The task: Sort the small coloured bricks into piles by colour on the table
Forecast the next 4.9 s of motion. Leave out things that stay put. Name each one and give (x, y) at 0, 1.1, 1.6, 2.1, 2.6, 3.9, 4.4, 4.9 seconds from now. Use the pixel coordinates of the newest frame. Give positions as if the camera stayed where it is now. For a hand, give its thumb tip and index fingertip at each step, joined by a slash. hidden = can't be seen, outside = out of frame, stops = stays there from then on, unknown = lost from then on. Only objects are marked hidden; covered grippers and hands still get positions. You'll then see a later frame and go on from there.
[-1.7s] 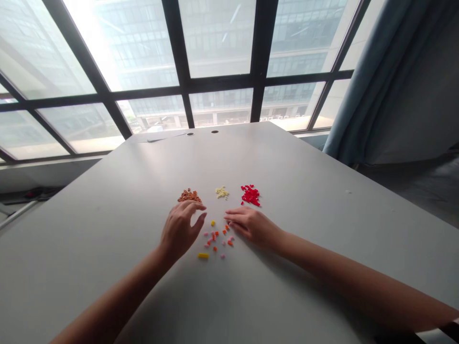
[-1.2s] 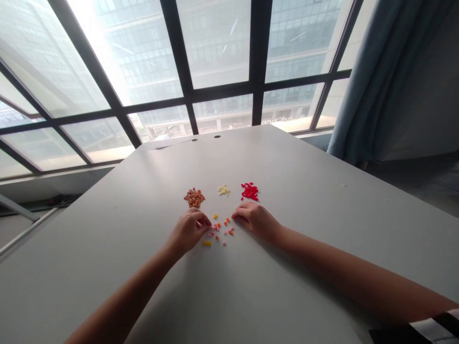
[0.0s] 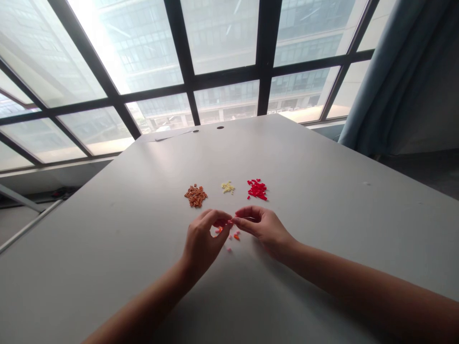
left hand: (229, 222)/(231, 223) (188, 218)/(192, 218) (217, 229)/(220, 229) (188, 222)/(190, 220) (190, 222)/(190, 224) (213, 238)/(213, 237) (188, 225)/(188, 222) (230, 249)/(232, 235)

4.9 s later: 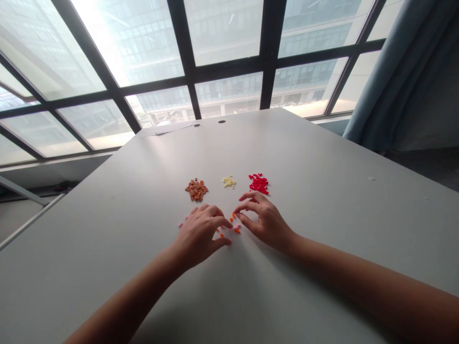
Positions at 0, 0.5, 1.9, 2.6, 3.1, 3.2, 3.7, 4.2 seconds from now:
left hand: (230, 243)/(232, 229) (231, 233)/(230, 233) (168, 218)/(171, 217) (179, 222)/(182, 218) (179, 224)/(183, 221) (180, 224)/(185, 221) (179, 224)/(182, 223) (175, 223)/(179, 223)
right hand: (239, 214)/(235, 213) (239, 213)/(235, 213) (210, 221)/(208, 221) (240, 225)/(236, 222) (234, 226)/(231, 228) (225, 223)/(222, 224) (213, 210)/(208, 212) (222, 228)/(221, 229)

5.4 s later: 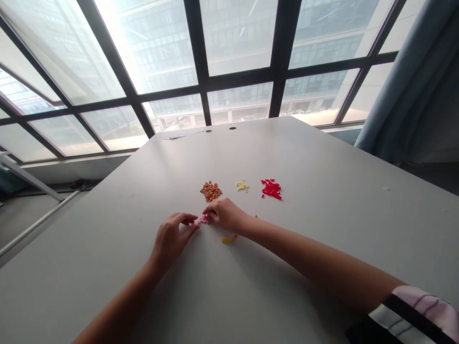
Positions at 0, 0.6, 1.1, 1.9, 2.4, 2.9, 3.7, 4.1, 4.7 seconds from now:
long yellow brick: (227, 241) (227, 241) (223, 242) (224, 244) (224, 244) (224, 243) (241, 240) (278, 229) (277, 227)
small yellow brick: (234, 213) (234, 213) (234, 213) (234, 213) (234, 213) (234, 213) (272, 216) (292, 210) (292, 210)
left hand: (197, 224)/(196, 220) (218, 240)/(215, 231) (222, 240)/(222, 241) (221, 241)/(222, 243) (221, 240)/(222, 242) (221, 240)/(223, 242) (239, 238)/(239, 239) (273, 226)/(272, 223) (237, 230)/(242, 226)
right hand: (207, 214)/(202, 216) (247, 221)/(236, 216) (249, 224)/(238, 222) (255, 213)/(250, 215) (227, 196)/(222, 196) (246, 222)/(239, 225) (273, 217)/(269, 218) (284, 210)/(280, 211) (278, 224)/(273, 227)

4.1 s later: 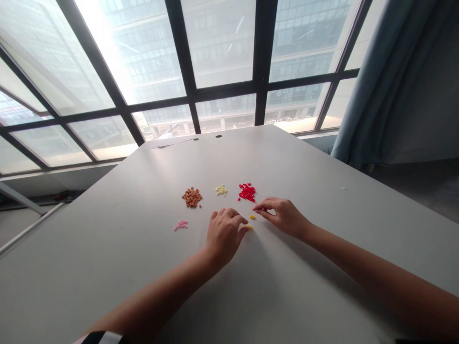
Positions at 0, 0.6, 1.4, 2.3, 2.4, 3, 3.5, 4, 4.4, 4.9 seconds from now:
long yellow brick: (249, 228) (248, 227) (266, 218) stops
pile of red bricks: (247, 192) (247, 192) (247, 192) (247, 191) (246, 196) hidden hidden hidden (260, 176) (260, 176)
left hand: (246, 226)/(246, 224) (213, 232)/(218, 228) (214, 236)/(221, 232) (211, 235)/(221, 233) stops
right hand: (256, 211)/(252, 212) (250, 224)/(246, 227) (260, 224)/(257, 221) (244, 200)/(240, 193) (237, 200)/(233, 192) (240, 189)/(233, 186) (249, 178)/(243, 178) (254, 174)/(249, 174) (222, 190)/(217, 186) (221, 187)/(215, 187)

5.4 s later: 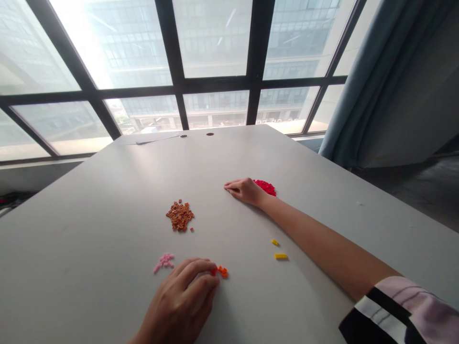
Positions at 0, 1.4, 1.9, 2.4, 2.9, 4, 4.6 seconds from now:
pile of pink bricks: (164, 262) (164, 262) (164, 262) hidden hidden (165, 261) (176, 260)
pile of orange bricks: (222, 272) (222, 272) (222, 272) hidden hidden (241, 216) (246, 216)
left hand: (208, 283)/(219, 284) (212, 286)/(222, 286) (203, 278)/(211, 275) (183, 267)/(191, 263) (184, 266)/(192, 262) (171, 266)/(166, 239) (164, 265)/(167, 246)
right hand: (229, 190)/(222, 191) (282, 214)/(279, 214) (280, 215)/(276, 215) (228, 273)/(214, 274) (243, 215)/(236, 216) (250, 219)/(242, 219) (201, 264)/(189, 259)

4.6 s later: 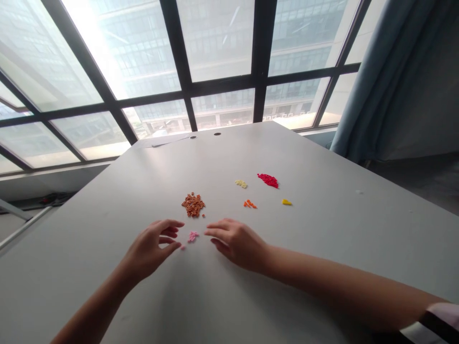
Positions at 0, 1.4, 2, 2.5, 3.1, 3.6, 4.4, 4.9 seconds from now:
pile of brown bricks: (193, 204) (193, 204) (198, 207) (208, 208) (240, 228) (260, 235) (260, 239) (257, 235)
pile of pink bricks: (192, 237) hidden hidden hidden hidden (306, 224) stops
left hand: (183, 239)/(185, 227) (182, 214)/(185, 207) (200, 199)/(203, 192) (211, 207)/(214, 197) (245, 234)/(242, 218) (267, 234)/(258, 215) (261, 262)/(246, 224) (242, 289)/(234, 246)
right hand: (212, 240)/(203, 236) (249, 221)/(241, 221) (252, 229)/(250, 233) (274, 236)/(260, 233) (300, 225)/(291, 225) (289, 222)/(281, 222) (279, 231)/(270, 228) (254, 252)/(247, 220)

